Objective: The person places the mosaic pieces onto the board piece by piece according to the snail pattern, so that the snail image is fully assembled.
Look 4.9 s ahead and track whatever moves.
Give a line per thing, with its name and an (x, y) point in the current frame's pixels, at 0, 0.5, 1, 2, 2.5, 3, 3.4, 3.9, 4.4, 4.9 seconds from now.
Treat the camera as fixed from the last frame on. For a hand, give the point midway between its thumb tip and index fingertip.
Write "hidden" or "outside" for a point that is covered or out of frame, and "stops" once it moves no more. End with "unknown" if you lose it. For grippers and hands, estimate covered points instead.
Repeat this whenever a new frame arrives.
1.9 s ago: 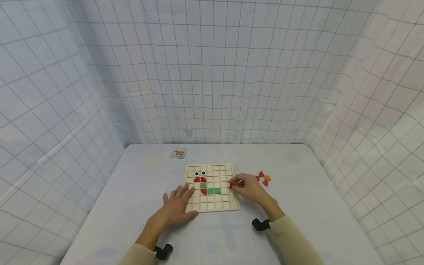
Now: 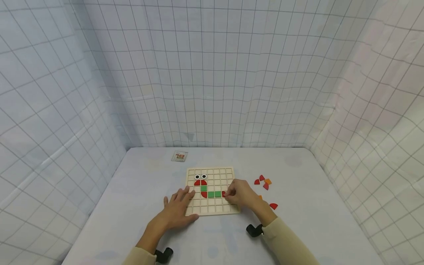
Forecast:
red quarter-circle tile: (262, 178) (262, 178) (262, 178) (262, 178) (259, 179) (255, 177) (248, 176) (235, 178) (218, 178) (211, 181)
right hand: (219, 198) (223, 193) (238, 184) (254, 180) (254, 180) (250, 178) (243, 177) (229, 178) (212, 178) (204, 179)

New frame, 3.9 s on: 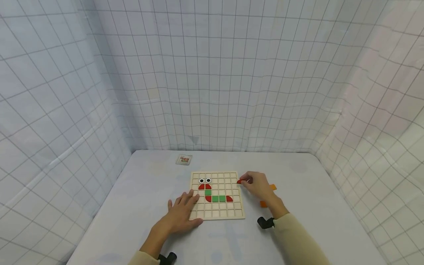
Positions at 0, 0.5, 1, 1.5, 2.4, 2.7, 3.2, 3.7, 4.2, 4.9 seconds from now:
red quarter-circle tile: (240, 182) (223, 182) (216, 184) stops
right hand: (234, 182) (216, 181) (208, 183) (208, 186) (208, 186) (208, 186) (212, 183) (224, 184) (243, 183) (251, 187)

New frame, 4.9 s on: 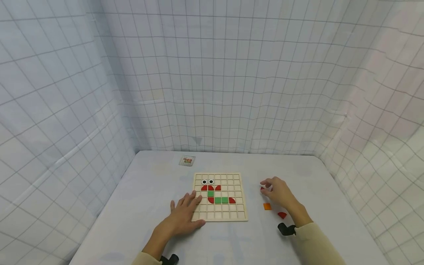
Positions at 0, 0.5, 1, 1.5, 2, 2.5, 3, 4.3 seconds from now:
red quarter-circle tile: (262, 189) (262, 190) (262, 190) (259, 189) (251, 186) (247, 186) (240, 190) (220, 192)
right hand: (253, 188) (254, 192) (253, 191) (251, 191) (243, 188) (237, 188) (232, 190) (213, 193)

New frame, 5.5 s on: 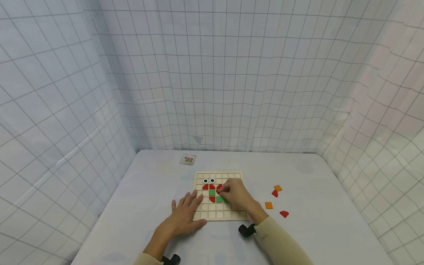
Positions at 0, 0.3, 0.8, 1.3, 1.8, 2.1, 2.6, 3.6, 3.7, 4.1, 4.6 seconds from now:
orange square tile: (278, 188) (278, 188) (278, 188) (278, 188) (278, 188) (278, 188) (277, 188) (274, 185) (273, 184) (266, 183) (251, 182)
right hand: (212, 194) (212, 193) (216, 191) (235, 189) (260, 184) (271, 185) (270, 189) (266, 186) (265, 185) (259, 184) (244, 184)

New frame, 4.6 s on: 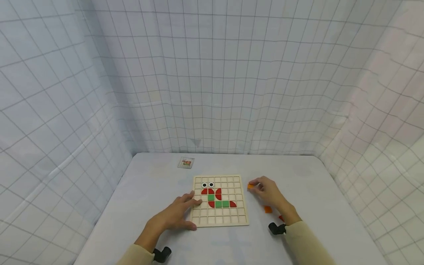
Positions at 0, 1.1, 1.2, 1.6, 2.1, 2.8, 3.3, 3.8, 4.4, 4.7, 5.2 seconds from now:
orange square tile: (251, 186) (229, 190) (229, 190) (228, 191) stops
right hand: (244, 187) (221, 190) (221, 191) (220, 192) (220, 191) (217, 191) (217, 192) (223, 191) (239, 193) (247, 196) (258, 204)

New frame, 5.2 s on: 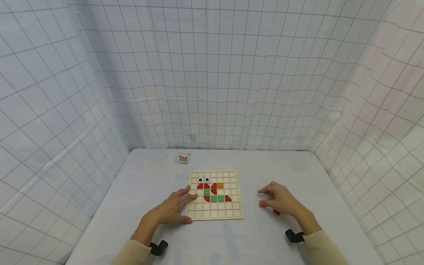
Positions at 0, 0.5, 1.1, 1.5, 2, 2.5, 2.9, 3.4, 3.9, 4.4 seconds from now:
orange square tile: (262, 204) (263, 204) (262, 204) (262, 204) (258, 202) (250, 198) (244, 195) (236, 193) (227, 192) (224, 192)
right hand: (252, 198) (256, 205) (257, 205) (257, 205) (252, 203) (244, 199) (237, 196) (229, 193) (221, 194) (217, 193)

